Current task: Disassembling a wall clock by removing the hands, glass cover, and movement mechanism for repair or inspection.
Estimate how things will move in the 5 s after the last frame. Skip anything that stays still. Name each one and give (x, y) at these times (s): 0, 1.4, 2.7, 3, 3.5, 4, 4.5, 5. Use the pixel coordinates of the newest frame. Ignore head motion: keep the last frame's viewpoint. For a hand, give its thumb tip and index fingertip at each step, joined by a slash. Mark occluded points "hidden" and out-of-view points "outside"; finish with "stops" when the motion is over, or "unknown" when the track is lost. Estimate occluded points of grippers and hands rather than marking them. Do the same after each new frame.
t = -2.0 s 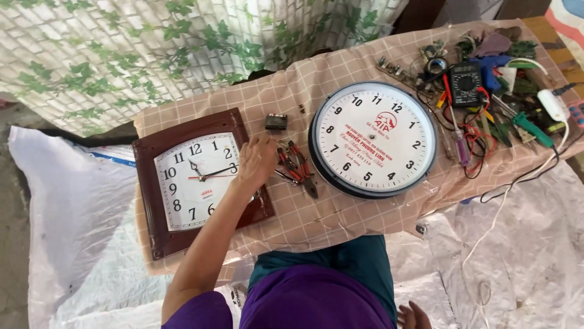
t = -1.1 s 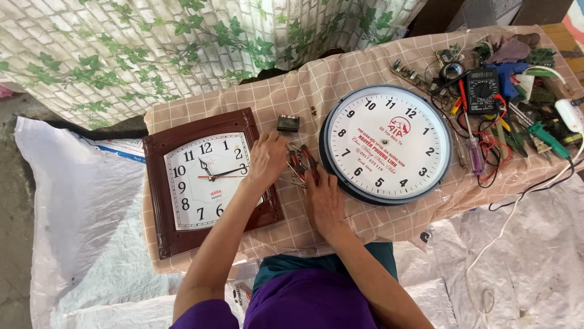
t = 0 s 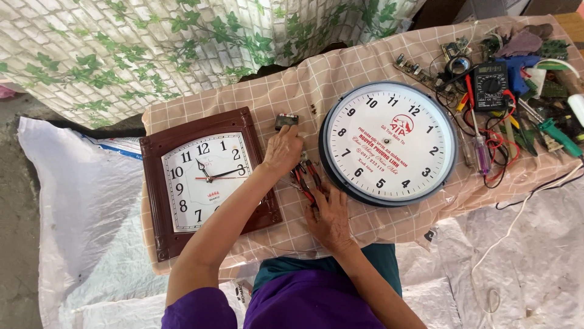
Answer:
round white clock face with blue rim: (388, 142) (388, 142) (390, 145) (392, 146) (292, 148) (210, 176) (208, 178) (212, 173)
left hand: (300, 143)/(296, 149) (299, 144)/(298, 143) (337, 138)/(328, 118) (337, 138)/(325, 120) (235, 171)/(225, 156) (164, 208)/(155, 198) (158, 207)/(154, 198) (143, 205)/(138, 192)
right hand: (309, 205)/(311, 190) (309, 205)/(310, 188) (422, 193)/(452, 185) (426, 198)/(464, 188) (414, 215)/(417, 200) (397, 233)/(397, 224) (388, 238)/(386, 229) (374, 249)/(373, 240)

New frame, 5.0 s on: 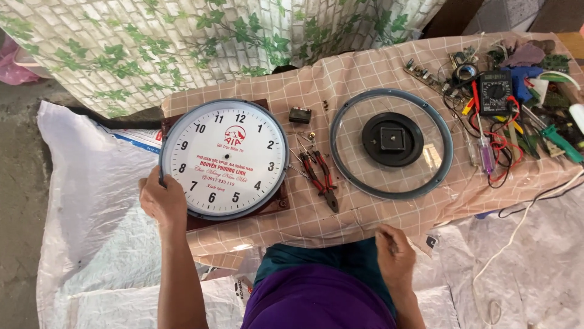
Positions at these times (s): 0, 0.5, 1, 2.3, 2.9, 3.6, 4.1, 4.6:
red and black pliers: (321, 181) (321, 181) (325, 178) (324, 201) (327, 195) (335, 194) stops
bunch of thin clock hands: (302, 164) (302, 164) (302, 164) (316, 149) (316, 152) stops
left hand: (161, 179)/(157, 167) (222, 184)/(211, 173) (323, 204)/(333, 192) (330, 158)/(307, 140) (329, 138)/(310, 114) (311, 119)/(308, 116) (321, 112)/(327, 107) (321, 114)/(308, 97)
right hand: (379, 235)/(379, 226) (320, 197)/(333, 180) (329, 193)/(337, 174) (330, 210)/(329, 200) (326, 204)/(328, 191) (381, 222)/(384, 214) (398, 249)/(400, 242) (413, 235)/(414, 228)

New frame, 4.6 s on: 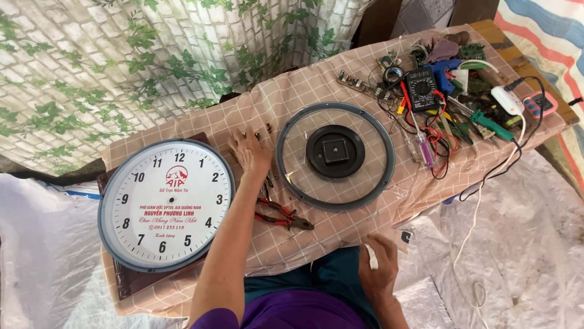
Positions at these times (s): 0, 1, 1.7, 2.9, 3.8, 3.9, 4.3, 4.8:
black round plate with square opening: (335, 151) (338, 151) (335, 149) (332, 209) (301, 211) (302, 208) (359, 190) (387, 202)
left hand: (261, 139)/(246, 125) (337, 164)/(328, 147) (334, 160)/(326, 137) (284, 218)/(273, 196) (271, 208)/(277, 194) (273, 205)/(280, 193) (297, 179)/(290, 160) (280, 169)/(271, 148)
right hand: (366, 244)/(364, 237) (340, 206)/(340, 195) (340, 205)/(342, 192) (344, 223)/(348, 210) (329, 228)/(331, 212) (329, 225)/(329, 213) (380, 215)/(384, 208) (405, 228)/(406, 221)

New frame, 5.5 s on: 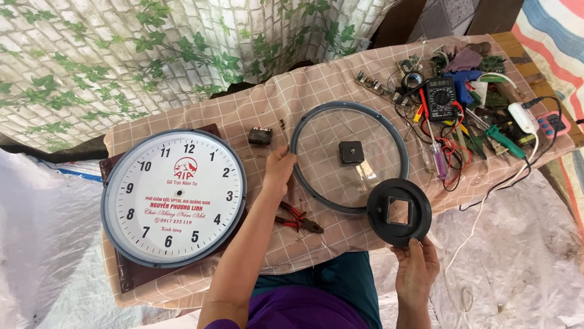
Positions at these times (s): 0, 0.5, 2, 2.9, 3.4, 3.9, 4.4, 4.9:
round glass cover with blue-grey rim: (349, 158) (351, 159) (331, 162) (323, 169) (322, 170) (321, 170) (316, 167) (312, 167)
black round plate with square opening: (399, 212) (404, 213) (424, 188) (405, 153) stops
black square clock movement: (351, 152) (351, 152) (341, 148) (332, 162) (331, 168) (335, 168) (408, 178) (389, 184)
left hand: (292, 162)/(287, 161) (303, 161)/(301, 155) (292, 159)/(293, 155) (282, 169)/(283, 164) (285, 172)/(284, 167) (284, 173)/(286, 168) (278, 171)/(279, 166) (274, 171)/(276, 166)
right hand: (414, 239)/(415, 231) (420, 240)/(420, 235) (430, 214)/(439, 211) (412, 174)/(425, 170) (315, 188)/(340, 153) (323, 175)/(342, 153) (394, 184)/(418, 169) (380, 192)/(400, 174)

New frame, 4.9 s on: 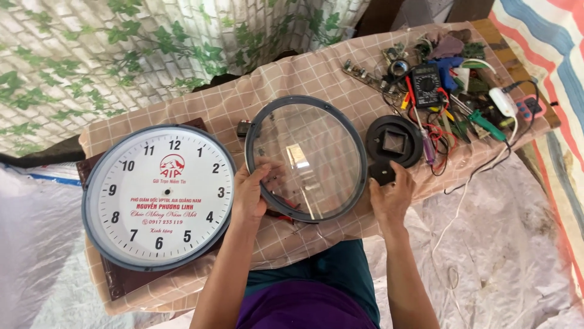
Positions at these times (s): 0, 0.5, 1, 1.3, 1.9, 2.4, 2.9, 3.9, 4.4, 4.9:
round glass cover with blue-grey rim: (307, 159) (302, 157) (300, 159) (298, 157) (310, 157) (324, 160) (343, 160) (307, 147) stops
left hand: (268, 164)/(269, 159) (266, 164)/(266, 158) (266, 167)/(262, 162) (265, 164)/(261, 160) (264, 167)/(264, 162) (275, 173)/(270, 161) (294, 169)/(291, 153) (269, 162)/(261, 150) stops
right hand: (374, 181)/(393, 162) (367, 184)/(383, 161) (355, 201)/(369, 183) (349, 197)/(364, 180) (348, 190)/(358, 177) (359, 199)/(369, 183) (376, 204)/(389, 190) (363, 184)/(359, 172) (349, 195)/(356, 178) (368, 187)/(390, 167)

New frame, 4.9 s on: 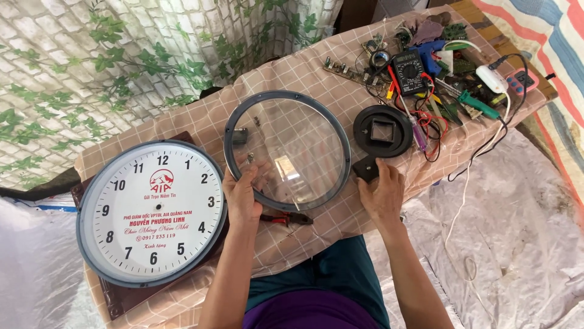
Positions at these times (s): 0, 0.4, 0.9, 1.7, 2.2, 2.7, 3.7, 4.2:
round glass cover with blue-grey rim: (287, 151) (286, 153) (287, 152) (289, 153) (311, 151) (330, 148) stops
black round plate with square opening: (382, 132) (382, 132) (382, 132) (378, 125) (410, 142) (366, 160) (332, 155) (333, 154)
black square clock movement: (366, 168) (379, 164) (381, 125) (380, 124) (414, 142) (370, 159) (336, 154) (336, 153)
left hand: (255, 167)/(247, 155) (254, 170)/(246, 159) (255, 171)/(247, 160) (257, 172)/(249, 161) (276, 164)/(268, 153) (295, 154)/(270, 148) (293, 158)/(275, 139) (330, 170)/(324, 128)
right hand: (359, 182)/(377, 158) (373, 177)/(386, 153) (375, 135)/(396, 116) (399, 139)/(410, 129) (431, 162)/(444, 152) (394, 176)/(404, 160) (359, 167)/(368, 150) (335, 168)/(348, 139)

